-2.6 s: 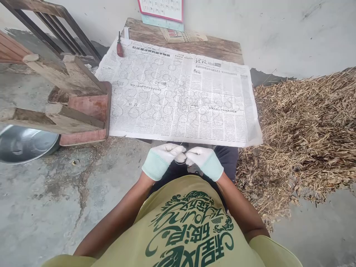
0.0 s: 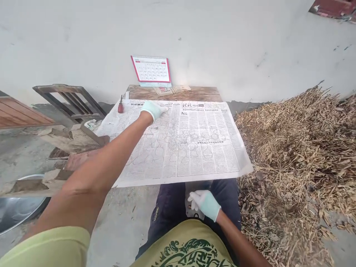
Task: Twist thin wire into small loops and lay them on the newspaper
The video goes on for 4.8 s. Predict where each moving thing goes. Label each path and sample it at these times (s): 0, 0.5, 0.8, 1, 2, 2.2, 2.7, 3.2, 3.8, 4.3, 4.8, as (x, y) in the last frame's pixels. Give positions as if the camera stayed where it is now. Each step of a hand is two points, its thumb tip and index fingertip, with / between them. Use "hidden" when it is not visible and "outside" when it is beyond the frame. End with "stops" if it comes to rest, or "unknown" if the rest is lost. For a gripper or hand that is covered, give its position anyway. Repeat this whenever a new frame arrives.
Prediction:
thin wire piece: hidden hidden hidden hidden hidden (177, 125) (196, 176) (194, 176) (189, 177) (184, 177) (185, 182)
left hand: (172, 110)/(169, 111) (177, 102)/(174, 103) unknown
right hand: (189, 191)/(189, 201) (189, 189)/(186, 197) (187, 189)/(185, 197) (187, 190)/(185, 198) (186, 200)/(184, 209) (192, 190)/(189, 201) (197, 163)/(195, 169) (197, 165)/(194, 169) (190, 178)/(189, 183) (190, 172)/(193, 185) (184, 180)/(189, 193)

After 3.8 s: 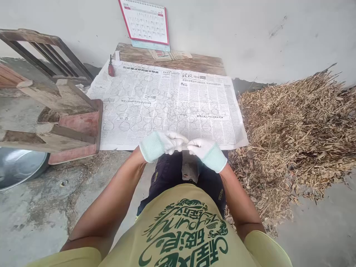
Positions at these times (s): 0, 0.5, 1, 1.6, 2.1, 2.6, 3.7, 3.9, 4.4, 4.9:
thin wire piece: (187, 145) (184, 144) (184, 149) (184, 149) (185, 150) (183, 152) (175, 159) stops
left hand: (186, 143)/(187, 141) (169, 130)/(178, 127) (187, 144)/(187, 143) (180, 147)/(182, 141) (184, 150)/(185, 146) (184, 153)/(185, 158) (176, 157)/(171, 164) (179, 160)/(171, 167) (180, 159)/(175, 167) (178, 153)/(175, 161)
right hand: (189, 146)/(187, 150) (189, 140)/(192, 151) (183, 148)/(187, 159) (187, 146)/(183, 148) (184, 149)/(181, 157) (188, 147)/(187, 147) (180, 158)/(178, 155) (178, 156)/(191, 156) (177, 156)/(191, 152) (177, 153)/(189, 152)

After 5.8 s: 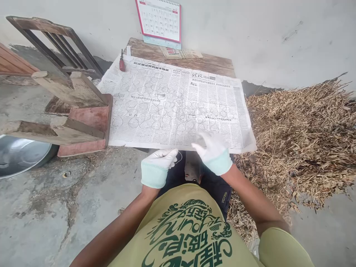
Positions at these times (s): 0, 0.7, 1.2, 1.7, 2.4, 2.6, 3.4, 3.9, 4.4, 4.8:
thin wire piece: (178, 156) (183, 160) (183, 160) (181, 163) (180, 170) stops
left hand: (177, 150)/(176, 156) (183, 158)/(180, 167) (183, 157)/(182, 151) (182, 156)/(180, 159) (183, 165)/(181, 169) (183, 167)/(181, 171) stops
right hand: (188, 143)/(192, 139) (192, 154)/(195, 164) (188, 157)/(191, 163) (188, 155)/(196, 160) (195, 156)/(189, 157) (195, 158)/(191, 159) (188, 157)/(192, 158) (184, 160)/(194, 164) (198, 158)/(195, 161) (198, 157)/(198, 159)

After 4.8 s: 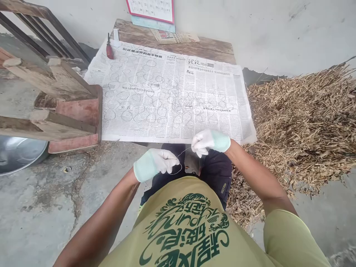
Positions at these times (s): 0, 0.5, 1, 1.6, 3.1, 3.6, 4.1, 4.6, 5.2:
thin wire piece: (178, 162) (177, 154) (181, 156) (180, 153) (177, 152) (180, 152) (183, 156) (185, 171) (179, 151)
left hand: (179, 161)/(176, 165) (177, 146)/(177, 150) (177, 147)/(179, 158) (177, 150)/(179, 154) (176, 145)/(175, 151) (181, 147)/(177, 155) (180, 151)/(178, 159) (185, 170)/(178, 177) (175, 139)/(178, 149)
right hand: (196, 149)/(195, 151) (182, 152)/(184, 158) (184, 143)/(187, 158) (182, 146)/(188, 161) (181, 151)/(180, 157) (184, 146)/(178, 144) (185, 144)/(180, 142) (181, 144)/(179, 151) (185, 146)/(183, 155)

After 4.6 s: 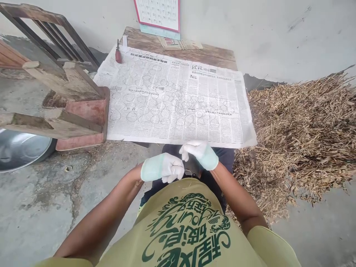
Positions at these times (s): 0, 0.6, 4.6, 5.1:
thin wire piece: (187, 171) (181, 152) (163, 84) hidden
left hand: (186, 171)/(180, 177) (178, 140)/(180, 150) (166, 86)/(163, 85) (166, 87)/(163, 88)
right hand: (183, 145)/(181, 152) (186, 148)/(185, 156) (185, 163)/(184, 170) (186, 163)/(185, 171)

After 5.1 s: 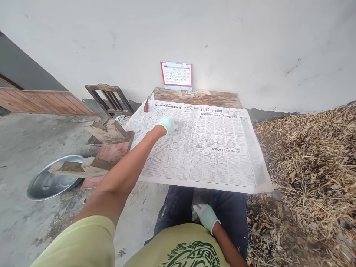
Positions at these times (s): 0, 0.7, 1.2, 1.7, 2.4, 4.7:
thin wire piece: hidden hidden (171, 123) (178, 133) (188, 147) (181, 186)
left hand: (178, 128)/(176, 129) (176, 121)/(172, 122) (175, 122)/(170, 124) unknown
right hand: (195, 205)/(193, 216) (197, 206)/(195, 217) (194, 208)/(193, 219) (202, 154)/(198, 153) (196, 147)/(192, 151) (192, 178)/(194, 182)

